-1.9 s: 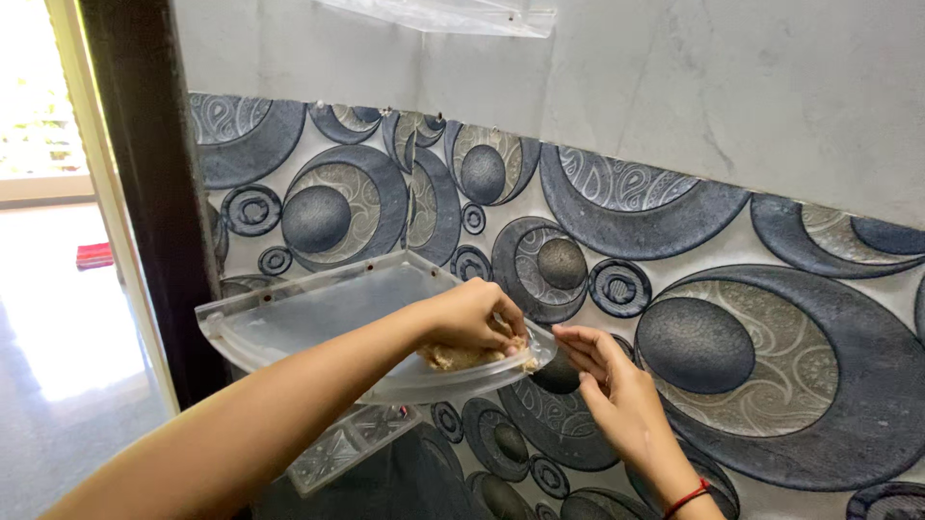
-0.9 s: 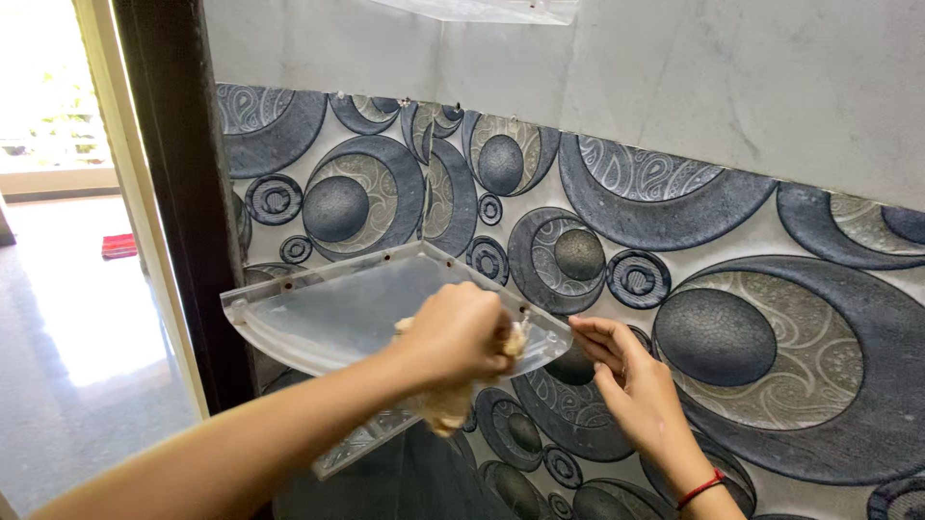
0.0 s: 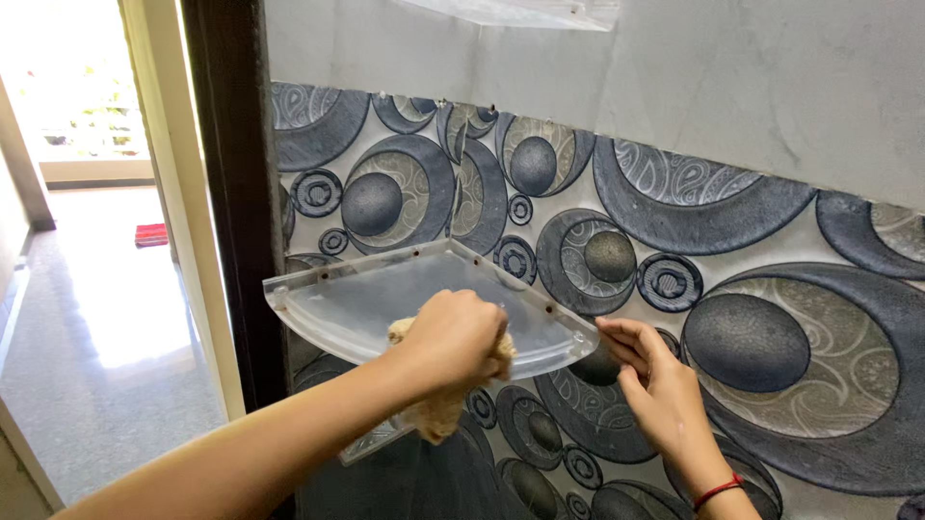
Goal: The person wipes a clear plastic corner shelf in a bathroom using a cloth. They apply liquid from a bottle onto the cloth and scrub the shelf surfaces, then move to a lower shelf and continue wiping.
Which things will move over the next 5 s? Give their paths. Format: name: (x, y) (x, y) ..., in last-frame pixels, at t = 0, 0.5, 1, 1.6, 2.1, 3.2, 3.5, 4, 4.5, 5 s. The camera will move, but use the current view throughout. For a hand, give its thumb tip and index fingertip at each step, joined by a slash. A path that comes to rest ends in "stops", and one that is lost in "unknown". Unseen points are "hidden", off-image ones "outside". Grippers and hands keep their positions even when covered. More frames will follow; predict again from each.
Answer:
beige cloth: (445, 383) (354, 345) (294, 324) (338, 323) (418, 305) (303, 270) (361, 271) (383, 262) (340, 303) (282, 297)
left hand: (498, 370)/(486, 349) (411, 348)/(412, 320) (332, 304)/(364, 295) (369, 333)/(385, 337) (437, 301)/(452, 298) (368, 273)/(363, 272) (417, 260)/(414, 261) (438, 258)/(434, 257) (370, 282)/(368, 275) (283, 256)/(300, 247)
right hand: (628, 371)/(610, 329) (592, 328)/(589, 304) (503, 294)/(505, 278) (501, 295)/(505, 279) (499, 297)/(504, 285) (498, 298)/(507, 290) (496, 297)/(505, 289) (501, 297)/(513, 289) (508, 295)/(521, 286) (510, 299)/(522, 291)

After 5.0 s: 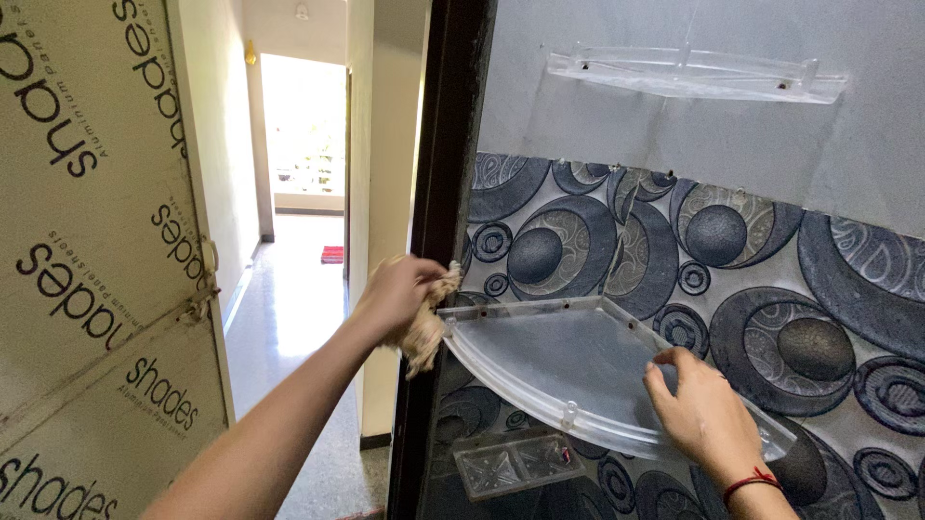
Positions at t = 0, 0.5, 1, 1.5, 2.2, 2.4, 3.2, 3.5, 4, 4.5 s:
beige cloth: (422, 324) (433, 368) (451, 378) (456, 393) (527, 461) (547, 464) (426, 385) (439, 397) (480, 448) (463, 396)
left hand: (429, 287)/(444, 281) (437, 330)/(445, 326) (438, 340)/(438, 317) (439, 368)/(445, 338) (523, 438)/(531, 402) (543, 449)/(553, 410) (429, 362)/(445, 335) (437, 370)/(448, 343) (467, 414)/(480, 379) (448, 371)/(471, 372)
right hand: (649, 369)/(662, 362) (646, 368)/(656, 361) (646, 366)/(657, 360) (645, 363)/(654, 358) (644, 365)/(655, 359) (644, 365)/(655, 359) (642, 366)/(655, 360) (642, 364)/(655, 360) (646, 361)/(656, 354) (668, 360)/(669, 329)

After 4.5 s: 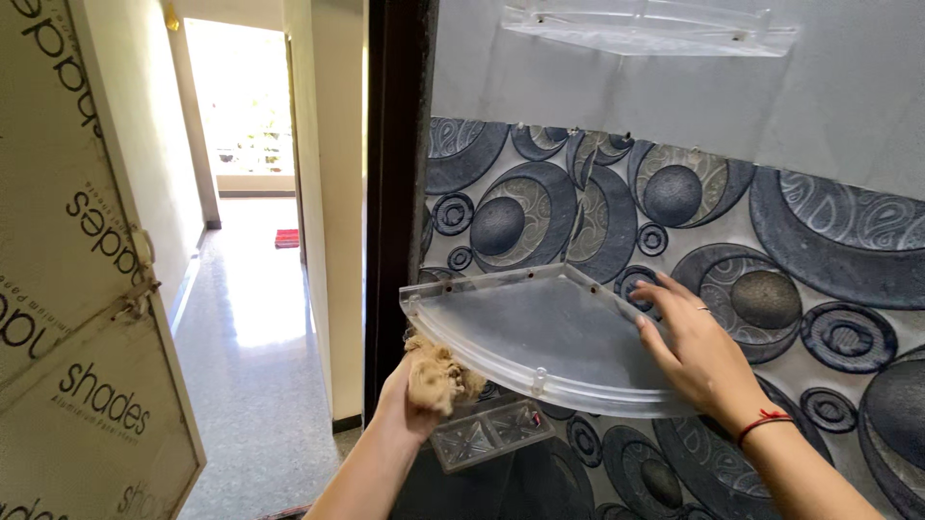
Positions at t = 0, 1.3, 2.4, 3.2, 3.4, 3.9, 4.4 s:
beige cloth: (439, 376) (607, 369) (425, 393) (619, 448) (649, 450) (612, 495) (411, 476)
left hand: (422, 352)/(446, 351) (606, 337)/(623, 350) (415, 356)/(441, 343) (600, 411)/(626, 412) (635, 411)/(664, 411) (613, 453)/(637, 452) (403, 441)/(424, 445)
right hand: (640, 323)/(640, 293) (640, 316)/(633, 295) (718, 316)/(666, 309) (769, 348)/(699, 380) (769, 348)/(694, 377) (753, 431)/(709, 383) (620, 468)/(634, 421)

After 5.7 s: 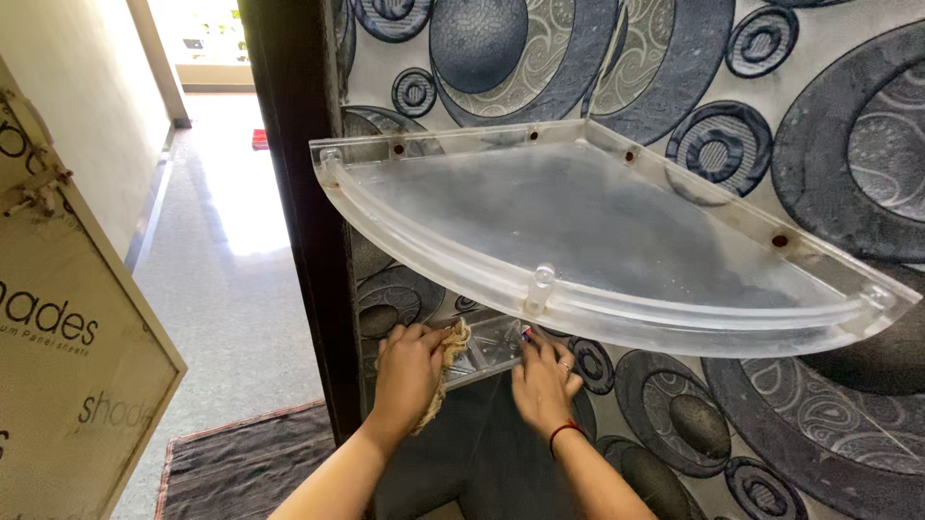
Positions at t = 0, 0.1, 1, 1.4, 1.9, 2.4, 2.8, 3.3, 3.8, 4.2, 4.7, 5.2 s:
beige cloth: (447, 361) (447, 361) (448, 362) (450, 363) (448, 361) (453, 355) (453, 358) (452, 357) (453, 355) (444, 358) (426, 382) (409, 376)
small red and white wrapper scrap: (526, 331) (526, 331) (516, 322) (513, 323) (515, 360) (517, 407) (520, 436) (517, 435) outside outside outside hidden
left hand: (440, 349)/(445, 332) (439, 349)/(445, 333) (444, 350)/(449, 334) (442, 351)/(451, 336) (440, 353)/(450, 334) (448, 345)/(457, 331) (446, 347)/(456, 332) (445, 346)/(457, 332) (445, 344)/(456, 331) (447, 353)/(459, 341) (447, 367)/(470, 365) (424, 381)/(429, 376)
right hand: (518, 370)/(522, 341) (517, 364)/(520, 339) (513, 357)/(515, 332) (501, 341)/(508, 326) (510, 353)/(514, 325) (535, 403)/(520, 391) (523, 422)/(524, 419) (526, 423)/(515, 412) (529, 409)/(523, 399) (530, 387)/(534, 351) (534, 387)/(531, 354) (542, 400)/(530, 357)

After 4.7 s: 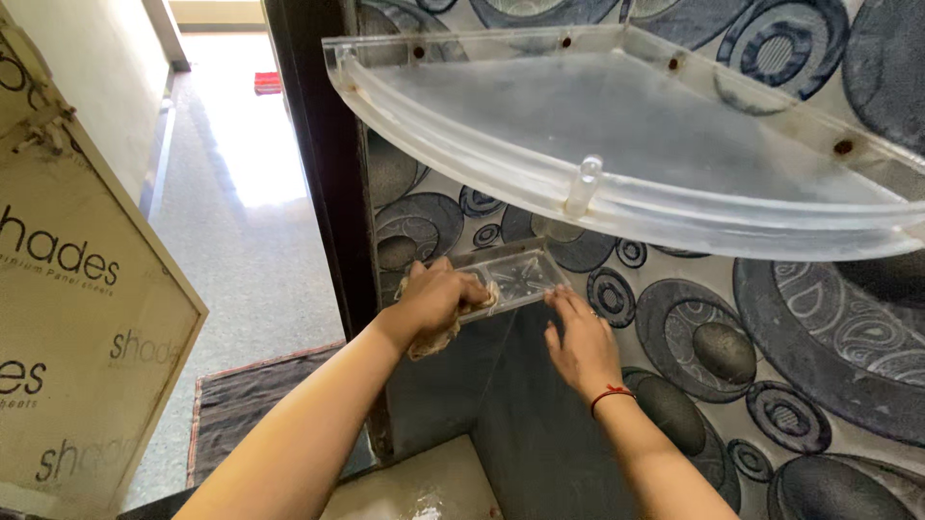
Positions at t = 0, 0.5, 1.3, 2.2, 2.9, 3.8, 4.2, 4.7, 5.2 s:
beige cloth: (445, 319) (429, 311) (436, 317) (438, 330) (462, 314) (487, 318) (509, 316) (465, 326) (444, 337)
left hand: (465, 305)/(488, 304) (444, 316)/(448, 313) (459, 299)/(448, 295) (471, 307)/(482, 302) (480, 291)/(491, 285) (509, 293)/(526, 284) (525, 280)/(539, 260) (493, 297)/(503, 296) (470, 312)/(472, 305)
right hand: (552, 326)/(550, 294) (559, 338)/(549, 297) (561, 341)/(544, 291) (561, 343)/(546, 292) (556, 341)/(541, 291) (560, 338)/(550, 286) (561, 336)/(566, 298) (565, 336)/(560, 295) (559, 342)/(547, 289)

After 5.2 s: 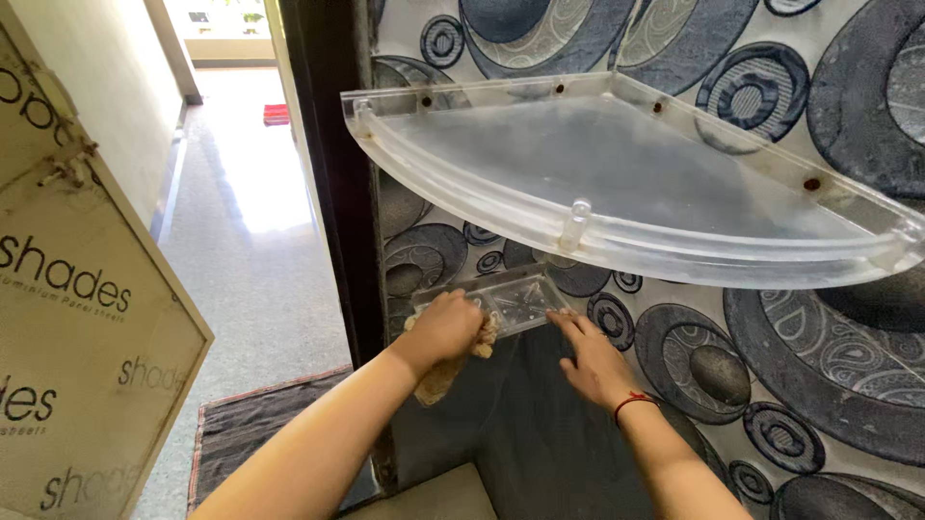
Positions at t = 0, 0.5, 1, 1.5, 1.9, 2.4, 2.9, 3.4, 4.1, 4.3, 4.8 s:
beige cloth: (449, 361) (428, 364) (445, 366) (430, 363) (443, 367) (438, 341) (481, 302) (469, 316) (437, 347) (438, 338) (487, 297)
left hand: (475, 335)/(476, 329) (454, 332)/(457, 330) (472, 323)/(471, 320) (460, 332)/(462, 334) (467, 332)/(475, 330) (461, 302)/(471, 292) (530, 291)/(529, 283) (513, 300)/(510, 295) (455, 321)/(453, 314) (466, 312)/(468, 299) (538, 293)/(535, 287)
right hand: (564, 363)/(550, 311) (564, 362)/(546, 312) (561, 360)/(544, 313) (566, 363)/(545, 312) (568, 366)/(545, 316) (563, 361)/(563, 319) (563, 364)/(557, 314) (565, 366)/(555, 312) (569, 367)/(560, 316) (570, 360)/(554, 304) (562, 344)/(547, 314)

